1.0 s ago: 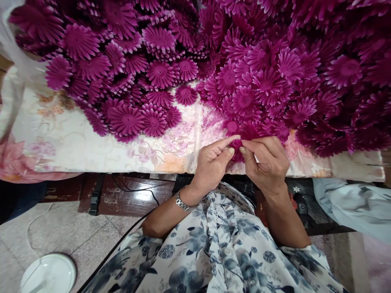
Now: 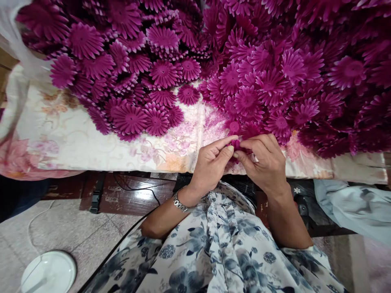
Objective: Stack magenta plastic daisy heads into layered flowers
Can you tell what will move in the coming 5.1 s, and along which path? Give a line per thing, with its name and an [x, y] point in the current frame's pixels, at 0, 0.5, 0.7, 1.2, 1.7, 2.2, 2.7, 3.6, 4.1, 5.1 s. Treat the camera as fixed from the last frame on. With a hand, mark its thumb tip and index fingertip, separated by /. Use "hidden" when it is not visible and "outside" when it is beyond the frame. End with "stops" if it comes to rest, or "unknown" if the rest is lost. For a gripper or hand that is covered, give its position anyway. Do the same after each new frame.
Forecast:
stack of magenta daisy heads: [235, 147] [240, 149] [233, 146] [232, 148] [235, 152] [235, 151] [231, 140] [234, 133] [232, 134] [235, 133]
left hand: [239, 147]/[240, 135] [241, 148]/[244, 135] [243, 153]/[243, 133] [237, 146]/[237, 134] [238, 150]/[242, 138] [241, 150]/[245, 139] [235, 137]/[238, 133] [239, 134]/[245, 125] [234, 130]/[234, 125] [237, 126]/[237, 129]
right hand: [238, 150]/[239, 148] [252, 143]/[251, 143] [241, 147]/[238, 146] [265, 136]/[275, 121] [253, 141]/[253, 141] [236, 151]/[236, 152] [288, 121]/[293, 109] [239, 138]/[240, 135] [279, 121]/[280, 114] [250, 131]/[256, 120]

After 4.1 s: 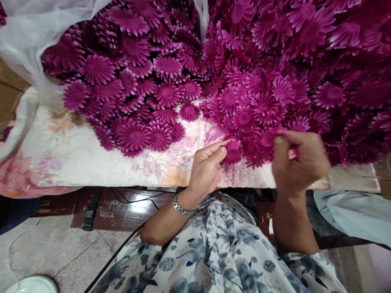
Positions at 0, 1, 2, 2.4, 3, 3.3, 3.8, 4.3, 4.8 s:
stack of magenta daisy heads: [232, 151] [235, 150] [234, 153] [234, 151] [230, 154] [227, 156] [223, 155] [223, 149] [230, 151]
left hand: [234, 148]/[233, 142] [236, 145]/[237, 147] [241, 151]/[242, 149] [235, 152]/[237, 146] [232, 153]/[225, 152] [235, 154]/[232, 146] [232, 151]/[233, 152] [228, 149]/[229, 145] [228, 151]/[231, 143]
right hand: [274, 139]/[275, 133] [248, 147]/[253, 138] [237, 153]/[234, 150] [238, 154]/[239, 147] [238, 162]/[236, 149] [242, 161]/[237, 153] [249, 162]/[243, 157] [247, 165]/[242, 160] [231, 156]/[232, 152]

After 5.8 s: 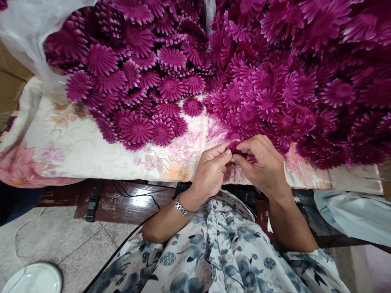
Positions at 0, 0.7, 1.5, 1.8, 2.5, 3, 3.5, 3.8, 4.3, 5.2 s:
magenta daisy petal layer: hidden hidden hidden hidden hidden hidden hidden hidden [243, 148] [267, 149]
left hand: [240, 150]/[241, 149] [238, 147]/[241, 144] [238, 151]/[238, 149] [239, 151]/[238, 151] [238, 154]/[244, 146] [233, 144]/[230, 150] [237, 142]/[220, 161] [238, 147]/[226, 166] [238, 155]/[236, 157] [233, 141]/[223, 147]
right hand: [234, 154]/[237, 152] [281, 131]/[285, 123] [280, 133]/[279, 132] [265, 138]/[270, 133] [248, 153]/[244, 139] [251, 155]/[249, 137] [254, 155]/[248, 147] [237, 159]/[239, 156] [242, 161]/[244, 141] [275, 146]/[266, 153]

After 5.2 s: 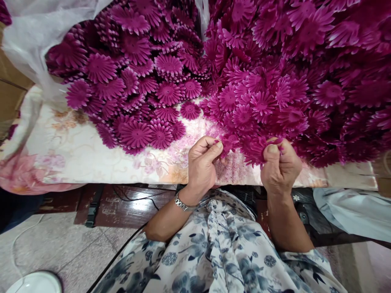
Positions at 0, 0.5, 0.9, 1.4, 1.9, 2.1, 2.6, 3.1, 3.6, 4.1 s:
stack of magenta daisy heads: [227, 145] [230, 151] [234, 156] hidden hidden hidden hidden hidden hidden hidden
magenta daisy petal layer: [261, 150] [267, 150] [253, 156] [296, 152] hidden hidden hidden hidden hidden hidden
bunch of loose magenta daisy heads: hidden hidden hidden [264, 144] [271, 140] [274, 117] [263, 67] [259, 70] [257, 73] [254, 76]
left hand: [228, 143]/[220, 149] [228, 151]/[232, 142] [244, 162]/[247, 161] [238, 144]/[239, 147] [249, 154]/[255, 128] [249, 137]/[253, 138] [243, 81]/[247, 81] unknown
right hand: [269, 147]/[261, 153] [266, 152]/[271, 155] [242, 161]/[255, 159] [303, 147]/[303, 145] [266, 153]/[293, 126] [275, 139]/[288, 113] [264, 85]/[262, 75] [259, 95]/[268, 70] [267, 87]/[276, 69] [259, 88]/[260, 84]

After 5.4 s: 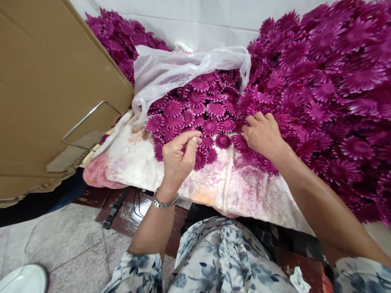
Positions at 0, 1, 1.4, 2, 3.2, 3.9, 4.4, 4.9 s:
small stack of magenta daisy heads: hidden hidden [224, 128] hidden [264, 182] [266, 187] [274, 184] [261, 186]
left hand: [196, 137]/[202, 133] [207, 145]/[213, 142] [211, 141]/[210, 126] [232, 153]/[236, 147] [264, 161]/[274, 177] [257, 169]/[280, 177] [261, 173]/[282, 178] [254, 172]/[271, 174]
right hand: [243, 131]/[245, 133] [228, 122]/[229, 127] [234, 120]/[232, 124] [270, 164]/[263, 163] outside unknown

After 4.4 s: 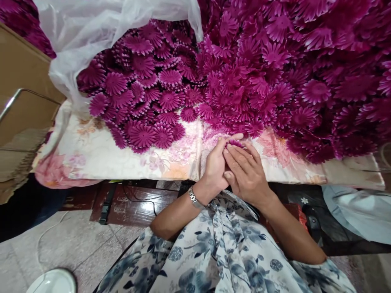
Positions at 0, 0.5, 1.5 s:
small stack of magenta daisy heads: [235, 145] [223, 150] hidden
left hand: [225, 138]/[242, 137] [217, 138]/[232, 135] [202, 124]/[210, 126]
right hand: [226, 172]/[223, 154] [224, 175]/[227, 146] [235, 161]/[227, 146]

